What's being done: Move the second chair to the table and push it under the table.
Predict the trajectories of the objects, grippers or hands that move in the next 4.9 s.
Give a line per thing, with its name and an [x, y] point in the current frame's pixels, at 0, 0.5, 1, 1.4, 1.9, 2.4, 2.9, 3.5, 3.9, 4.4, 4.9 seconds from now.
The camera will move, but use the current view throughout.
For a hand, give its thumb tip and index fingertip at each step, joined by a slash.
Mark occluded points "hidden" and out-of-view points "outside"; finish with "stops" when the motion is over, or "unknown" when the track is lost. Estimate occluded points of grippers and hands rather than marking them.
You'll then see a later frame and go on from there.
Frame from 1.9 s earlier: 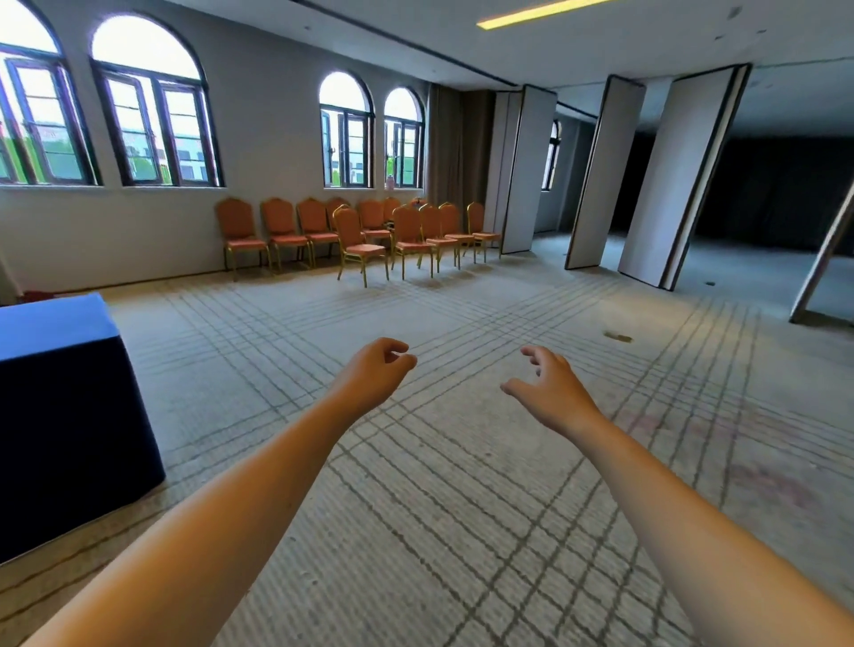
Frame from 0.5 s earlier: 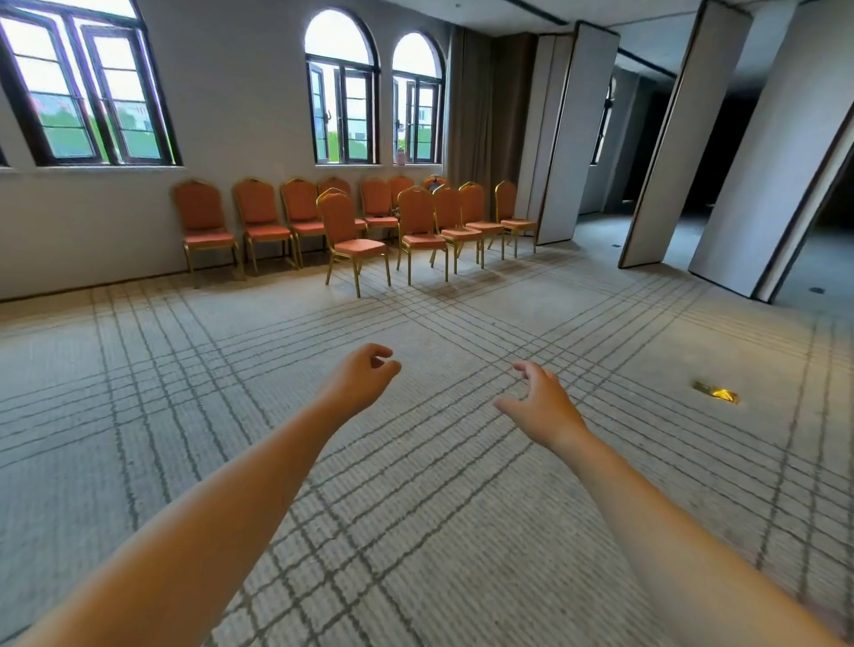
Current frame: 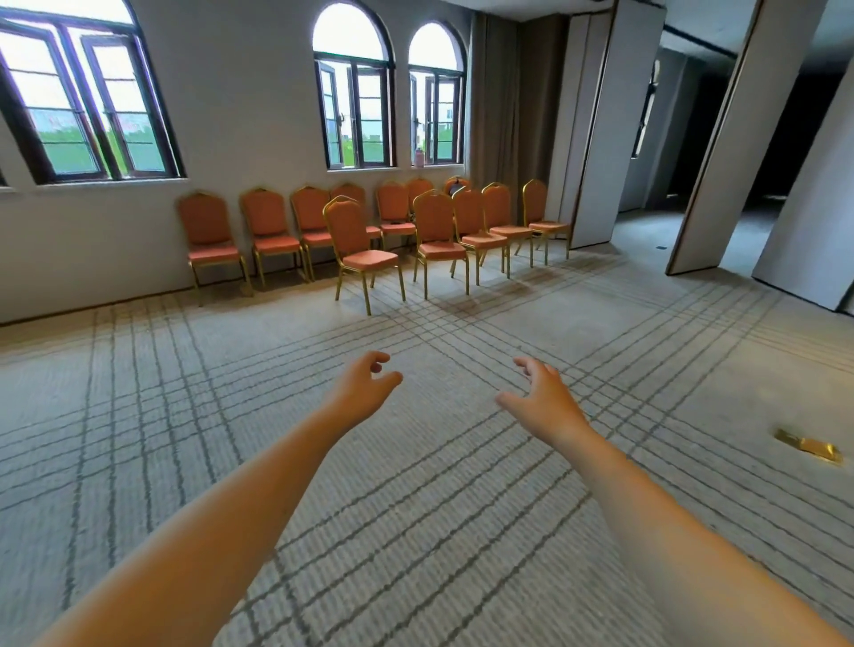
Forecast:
left hand: [401, 372]/[389, 355] [441, 280]/[420, 269] [432, 231]/[419, 225] [424, 221]/[411, 216] [419, 210]/[407, 209] [406, 200]/[397, 200] [400, 199]/[391, 199] [383, 201]/[374, 204] [371, 200]/[362, 204] [357, 205]/[349, 210] [367, 214]/[365, 220]
right hand: [495, 392]/[513, 358] [494, 279]/[501, 263] [467, 229]/[473, 219] [453, 219]/[457, 211] [441, 209]/[443, 203] [424, 198]/[426, 194] [415, 194]/[416, 191] [394, 197]/[392, 194] [379, 197]/[377, 195] [361, 204]/[354, 204] [364, 214]/[356, 216]

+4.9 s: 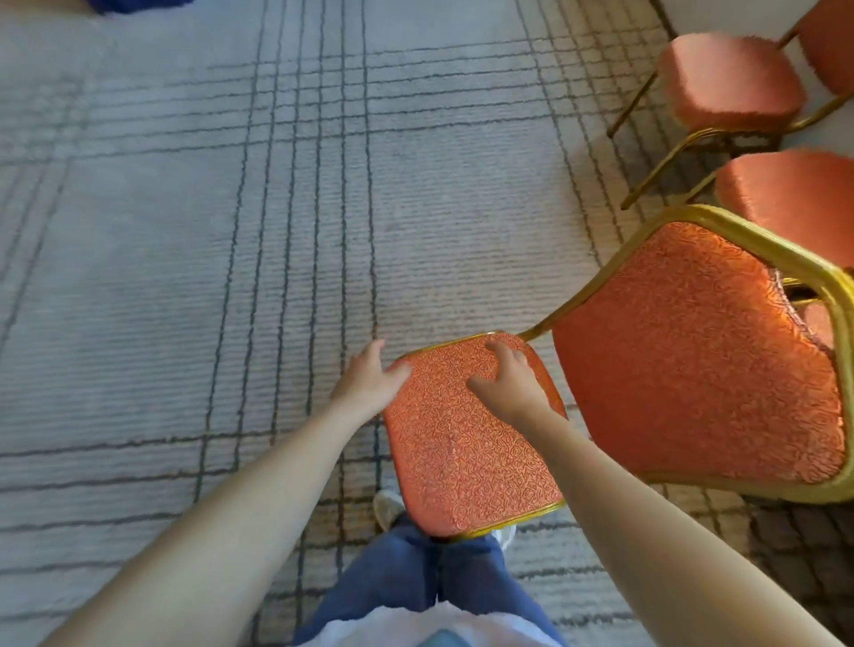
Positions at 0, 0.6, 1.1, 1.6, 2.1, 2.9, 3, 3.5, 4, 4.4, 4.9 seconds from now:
orange banquet chair with gold frame: [487, 430] [487, 430] [487, 430] [483, 421] [480, 417] [478, 404] [477, 397] [474, 353] [499, 352] [495, 326] [426, 214]
left hand: [412, 367]/[384, 343] [400, 387]/[377, 380] [406, 396]/[381, 401] [403, 391]/[386, 407] [401, 388]/[392, 403] [394, 381]/[386, 403] [390, 374]/[386, 395] [335, 291]/[323, 331] [328, 270]/[297, 325] [316, 255]/[297, 305] [276, 132]/[272, 196]
right hand: [469, 376]/[489, 339] [472, 387]/[487, 360] [504, 383]/[517, 358] [511, 363]/[527, 354] [511, 365]/[517, 363] [510, 353]/[519, 355] [509, 344]/[518, 346] [509, 256]/[523, 270] [547, 235]/[550, 257] [547, 203]/[543, 235] [471, 113]/[486, 155]

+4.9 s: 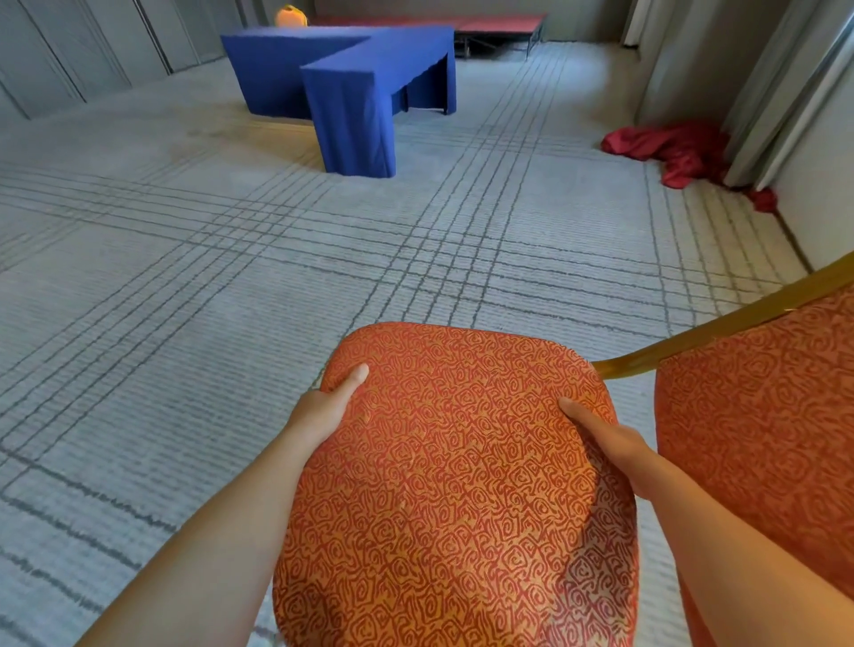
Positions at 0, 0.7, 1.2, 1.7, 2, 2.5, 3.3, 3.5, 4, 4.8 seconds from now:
orange banquet chair with gold frame: [480, 480] [497, 256] [504, 180] [493, 116] [504, 102] [516, 78] [521, 49] [522, 44] [524, 35] [527, 17]
left hand: [367, 361]/[347, 395] [431, 188]/[415, 229] [450, 137]/[433, 170] [452, 80]/[439, 107] [468, 73]/[456, 98] [483, 53]/[473, 77] [497, 28]/[489, 47] [499, 24]/[492, 42] [501, 19]/[494, 37] [510, 1]/[503, 17]
right hand: [557, 402]/[568, 426] [548, 209]/[557, 242] [541, 146]/[549, 183] [527, 89]/[535, 121] [533, 75]/[540, 106] [540, 58]/[546, 87] [543, 33]/[547, 56] [543, 28]/[548, 52] [541, 22]/[545, 44] [542, 9]/[546, 25]

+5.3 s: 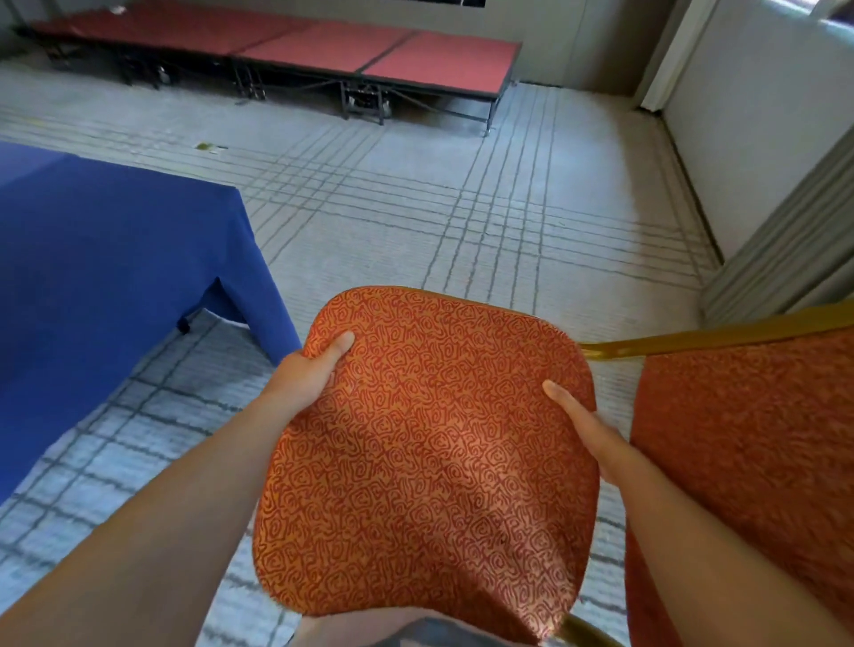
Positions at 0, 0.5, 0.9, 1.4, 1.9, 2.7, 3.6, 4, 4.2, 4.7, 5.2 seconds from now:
orange banquet chair with gold frame: [456, 451] [430, 284] [426, 213] [401, 162] [350, 116] [243, 86] [96, 77] [45, 83] [33, 88] [29, 125] [53, 175]
left hand: [352, 328]/[334, 356] [358, 175]/[342, 209] [364, 123]/[351, 157] [340, 90]/[329, 126] [288, 59]/[283, 86] [181, 37]/[177, 70] [7, 30]/[12, 63] outside outside outside outside
right hand: [545, 385]/[549, 404] [482, 207]/[494, 245] [462, 143]/[474, 173] [421, 98]/[432, 128] [362, 54]/[374, 84] [243, 35]/[256, 67] [89, 26]/[115, 59] [35, 43]/[57, 62] [10, 37]/[43, 69] outside/[28, 100] [28, 136]/[59, 150]

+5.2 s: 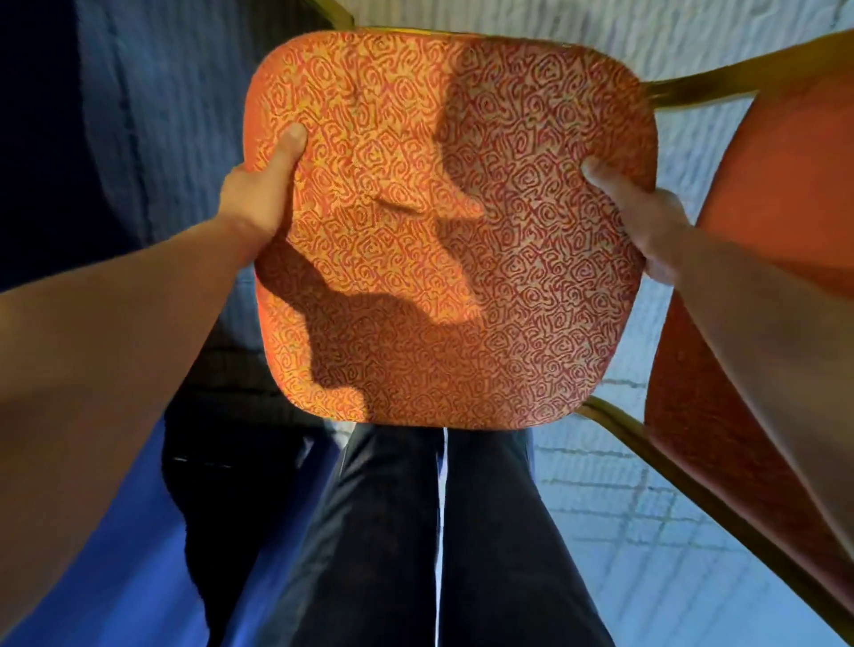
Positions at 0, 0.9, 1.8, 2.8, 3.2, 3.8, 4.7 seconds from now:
orange banquet chair with gold frame: [470, 229] [490, 232] [490, 232] [490, 232] [490, 232] [490, 232] [513, 236]
left hand: [300, 127]/[279, 161] [337, 186]/[289, 186] [500, 561]/[388, 437] unknown
right hand: [582, 154]/[603, 191] [564, 230]/[601, 197] [834, 575]/outside unknown

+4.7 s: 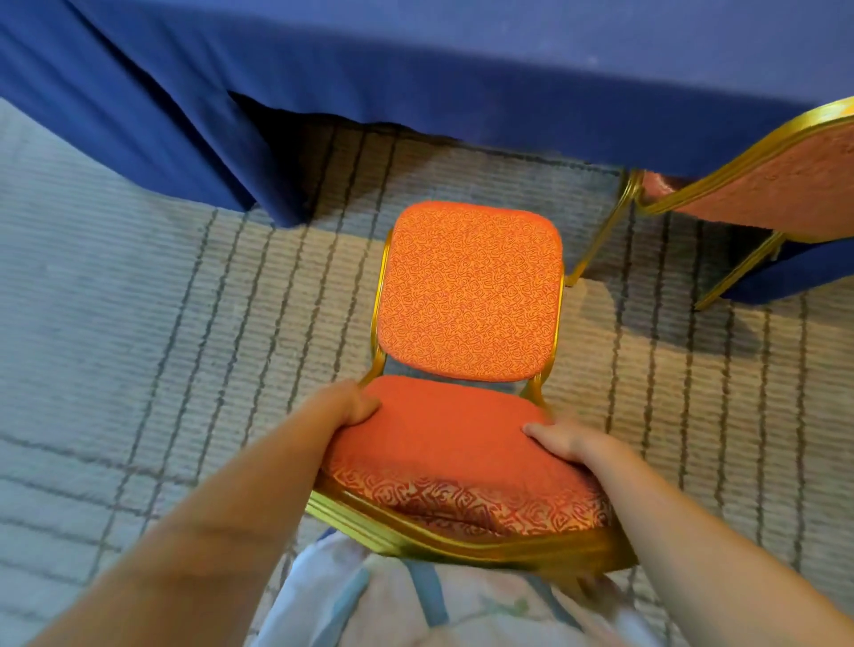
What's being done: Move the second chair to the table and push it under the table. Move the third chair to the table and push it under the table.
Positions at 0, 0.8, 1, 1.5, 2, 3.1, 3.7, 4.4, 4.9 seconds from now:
orange banquet chair with gold frame: [467, 327] [472, 310] [471, 305] [475, 287] [507, 244] [538, 215] [507, 181] [507, 181] hidden
left hand: [378, 398]/[349, 389] [397, 347]/[364, 364] [407, 342]/[360, 351] [394, 310]/[357, 320] [444, 218]/[398, 233] [499, 118]/[466, 137] [481, 15]/[467, 23] outside outside
right hand: [522, 422]/[539, 427] [551, 376]/[563, 401] [556, 366]/[571, 392] [554, 352]/[579, 383] [590, 273]/[602, 305] [635, 138]/[648, 160] [568, 13]/[573, 22] outside outside

